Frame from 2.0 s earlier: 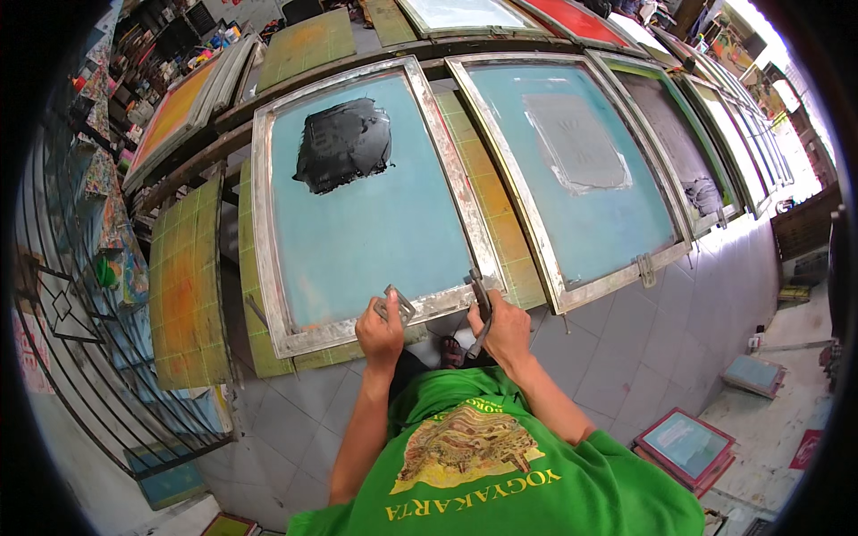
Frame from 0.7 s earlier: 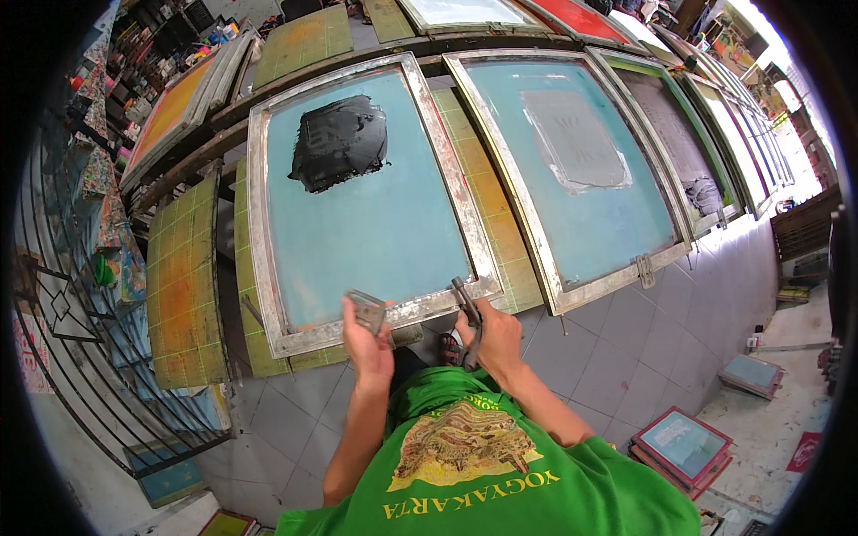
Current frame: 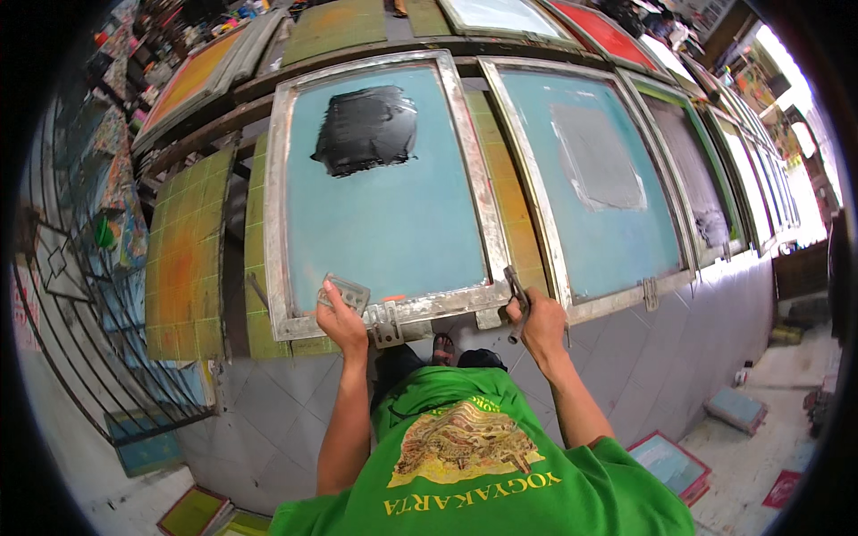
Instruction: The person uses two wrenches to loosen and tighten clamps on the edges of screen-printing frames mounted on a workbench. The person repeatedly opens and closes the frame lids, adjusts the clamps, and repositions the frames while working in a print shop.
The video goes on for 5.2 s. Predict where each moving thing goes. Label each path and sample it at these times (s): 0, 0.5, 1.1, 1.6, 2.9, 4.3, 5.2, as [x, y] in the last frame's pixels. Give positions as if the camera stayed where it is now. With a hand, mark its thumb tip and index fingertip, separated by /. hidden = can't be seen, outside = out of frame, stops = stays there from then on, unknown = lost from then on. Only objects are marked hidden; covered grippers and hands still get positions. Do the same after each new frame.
Y-shaped socket wrench: [521, 303] [467, 333] [461, 323] [435, 325] [430, 326] [410, 329] [411, 334]
slotted metal clamp plate: [346, 295] [383, 320] [215, 330] [195, 307] [177, 314] stops
left hand: [326, 283]/[347, 289] [371, 310]/[387, 307] [200, 311]/[207, 332] [187, 296]/[183, 309] [389, 326]/[385, 318] [389, 330]/[381, 322] [389, 333]/[381, 325]
right hand: [517, 303]/[527, 303] [436, 333]/[443, 330] [449, 324]/[463, 330] [418, 328]/[441, 340] [415, 315]/[424, 324] [399, 320]/[409, 318] [398, 326]/[410, 323]

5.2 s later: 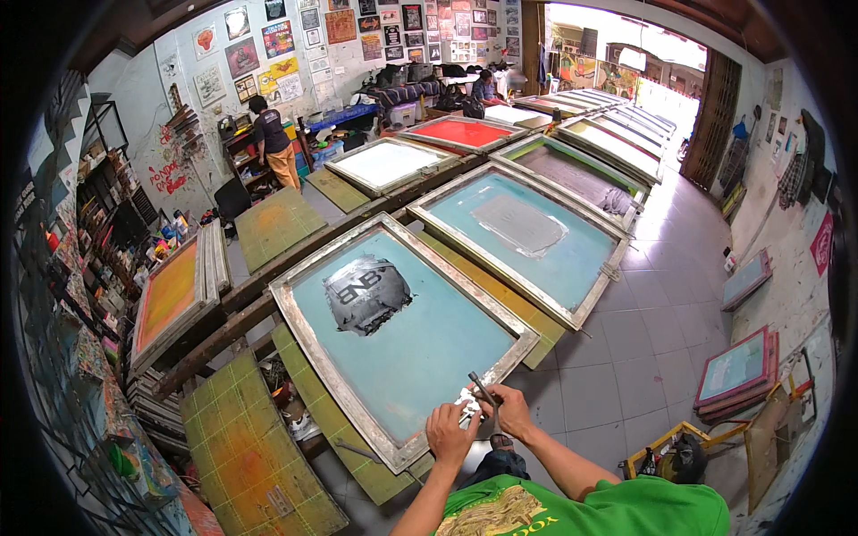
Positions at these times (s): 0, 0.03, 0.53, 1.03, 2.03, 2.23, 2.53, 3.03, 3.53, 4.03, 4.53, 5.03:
Y-shaped socket wrench: [491, 402] [491, 402] [490, 396] [493, 394] [487, 404] [474, 429] [530, 414] [512, 418] [508, 418] [470, 445] [492, 393] [496, 383]
slotted metal clamp plate: [468, 405] [468, 405] [468, 399] [468, 399] [467, 396] [468, 403] [468, 403] [473, 402] [464, 403] [322, 497] [260, 532] [263, 526]
left hand: [476, 411]/[467, 409] [476, 411]/[467, 410] [474, 406]/[464, 407] [474, 407]/[466, 406] [448, 405]/[459, 403] [432, 426]/[446, 423] [307, 475]/[316, 471] [260, 491]/[258, 488] [316, 489]/[311, 484] [315, 509]/[323, 505] [254, 533]/outside [420, 442]/[391, 427]
right hand: [478, 402]/[485, 396] [478, 402]/[484, 396] [481, 395]/[484, 389] [479, 398]/[486, 387] [467, 408]/[471, 401] [463, 429]/[461, 421] [513, 402]/[518, 404] [493, 402]/[497, 414] [484, 403]/[485, 415] [446, 448]/[456, 450] [482, 398]/[491, 390] [485, 394]/[494, 388]

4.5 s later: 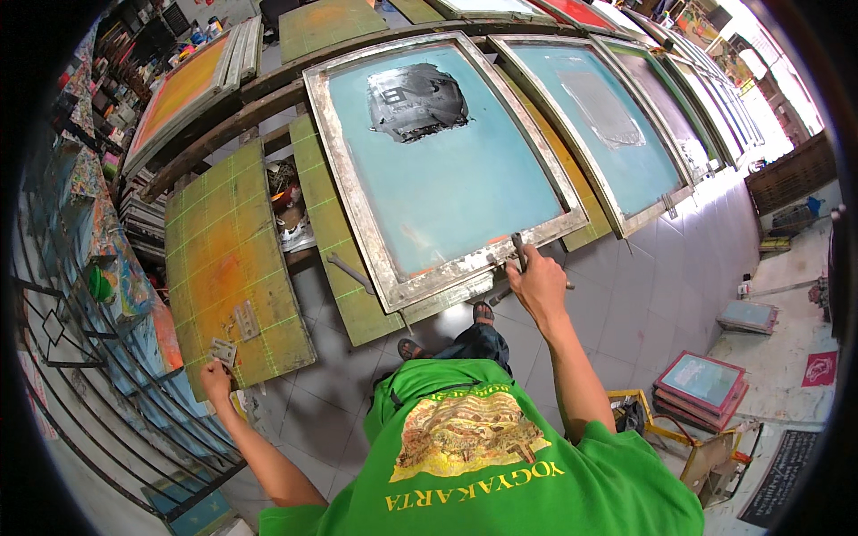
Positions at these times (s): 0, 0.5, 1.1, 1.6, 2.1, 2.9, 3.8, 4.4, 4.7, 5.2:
Y-shaped socket wrench: [527, 264] [533, 256] [594, 231] [613, 219] [622, 212] [481, 285] [602, 236] [530, 261] [436, 317] [458, 339]
left hand: [216, 354]/[221, 361] [430, 287]/[405, 258] [446, 291]/[413, 258] [447, 291]/[416, 260] [448, 290]/[416, 260] [427, 276]/[424, 272] [439, 274]/[437, 267] [410, 286]/[437, 291] [352, 317]/[366, 315] [235, 289]/[234, 290]
right hand: [515, 265]/[527, 260] [517, 262]/[529, 259] [578, 230]/[590, 227] [597, 222]/[608, 223] [607, 213]/[606, 220] [473, 287]/[490, 276] [587, 228]/[598, 229] [509, 261]/[515, 265] [410, 318]/[420, 306] [439, 342]/[449, 328]

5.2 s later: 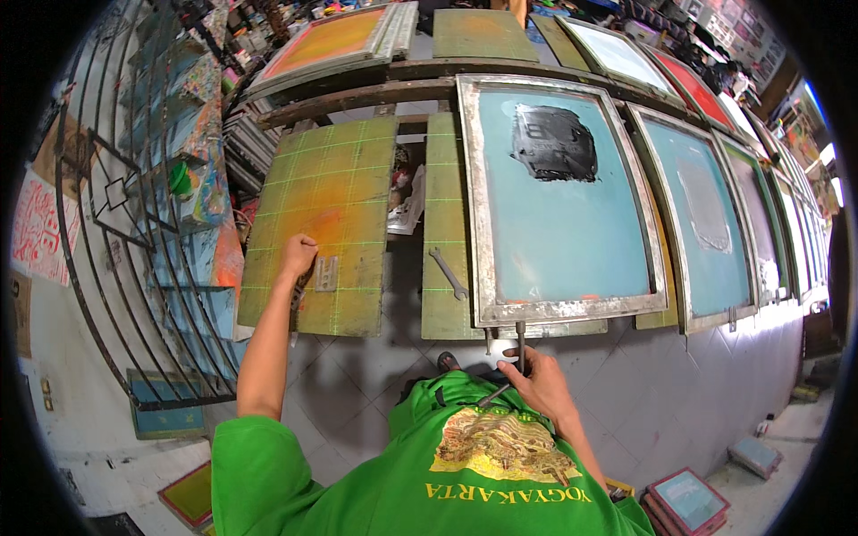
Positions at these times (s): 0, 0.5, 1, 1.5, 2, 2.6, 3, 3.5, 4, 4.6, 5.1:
Y-shaped socket wrench: [519, 367] [476, 348] [362, 366] [365, 298] [358, 292] stops
open-end wrench: [448, 272] [448, 272] [444, 269] [438, 262] [518, 336] [659, 307] [605, 324] [513, 339] [510, 340] [508, 343] [498, 352]
left hand: [314, 246]/[312, 247] [343, 264]/[350, 265] [353, 350]/[373, 353] [386, 313]/[377, 306] [382, 311]/[377, 293] [496, 290]/[467, 257] [486, 295]/[461, 262] [509, 276]/[486, 240] [536, 326]/[535, 267] [545, 318]/[538, 254] [547, 320]/[545, 259]
right hand: [502, 364]/[512, 355] [469, 356]/[467, 347] [422, 307]/[431, 298] [443, 273]/[450, 265] [532, 344]/[534, 342] [652, 303]/[644, 314] [603, 326]/[597, 334] [510, 345]/[521, 343] [507, 345]/[521, 337] [502, 347]/[519, 346] [493, 348]/[502, 348]

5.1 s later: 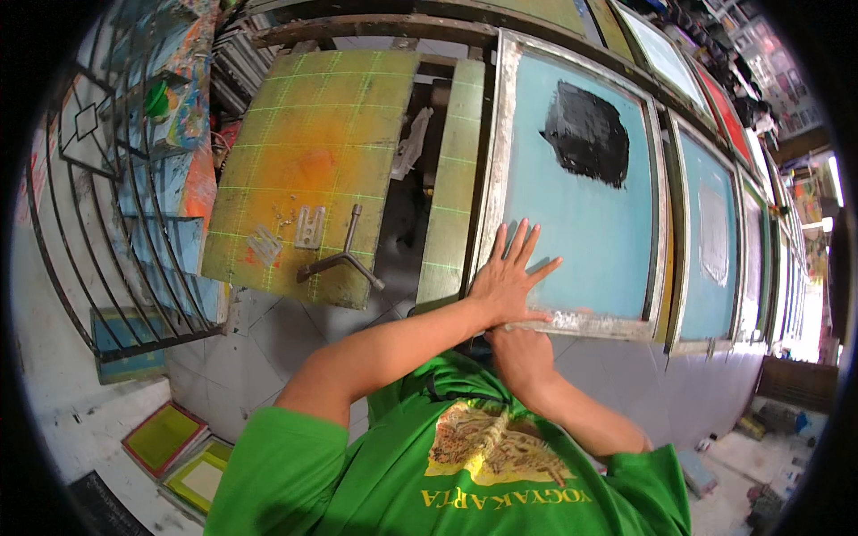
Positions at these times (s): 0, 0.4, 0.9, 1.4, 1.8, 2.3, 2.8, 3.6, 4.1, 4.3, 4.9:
blue printing screen with black ink patch: [582, 185] [586, 189] [591, 199] stops
left hand: [550, 320]/[563, 255] [551, 294]/[549, 249] [453, 325]/[449, 326] [471, 334]/[465, 333] [474, 329]/[472, 332] [475, 332]/[473, 335] [476, 328]/[474, 332] [480, 334]/[477, 333] [481, 337]/[479, 337] [478, 332]/[475, 335] [476, 332]/[473, 334]
right hand: [488, 339]/[497, 340] [490, 363]/[497, 363] [484, 347]/[480, 365] [465, 345]/[470, 363] [463, 348]/[466, 362] [458, 346]/[463, 343] [461, 349]/[468, 356] [465, 351]/[467, 360] [464, 352]/[464, 358] [460, 348]/[466, 347] [464, 348]/[467, 354]

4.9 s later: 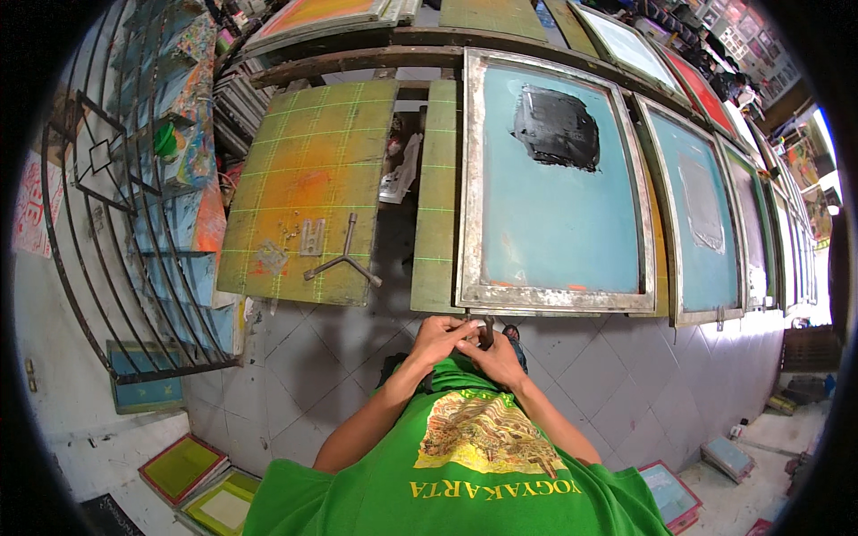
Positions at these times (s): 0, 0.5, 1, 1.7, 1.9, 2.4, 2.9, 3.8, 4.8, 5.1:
long metal bolt: [466, 315] [468, 316] [467, 314] [468, 319] [467, 314] [466, 315] [466, 317] [467, 319] [450, 330] hidden
left hand: [474, 323]/[473, 327] [476, 328]/[474, 334] [475, 325]/[472, 328] [476, 331]/[476, 333] [475, 325]/[475, 326] [475, 327]/[476, 332] [475, 328]/[477, 332] [471, 330]/[476, 335] [465, 334]/[467, 338] [347, 271]/[340, 283]
right hand: [463, 338]/[467, 345] [462, 341]/[465, 346] [461, 341]/[467, 344] [461, 350]/[468, 356] [461, 344]/[468, 347] [459, 346]/[466, 344] [459, 350]/[467, 352] [463, 348]/[466, 346] [458, 355]/[469, 358] [470, 350]/[482, 350]

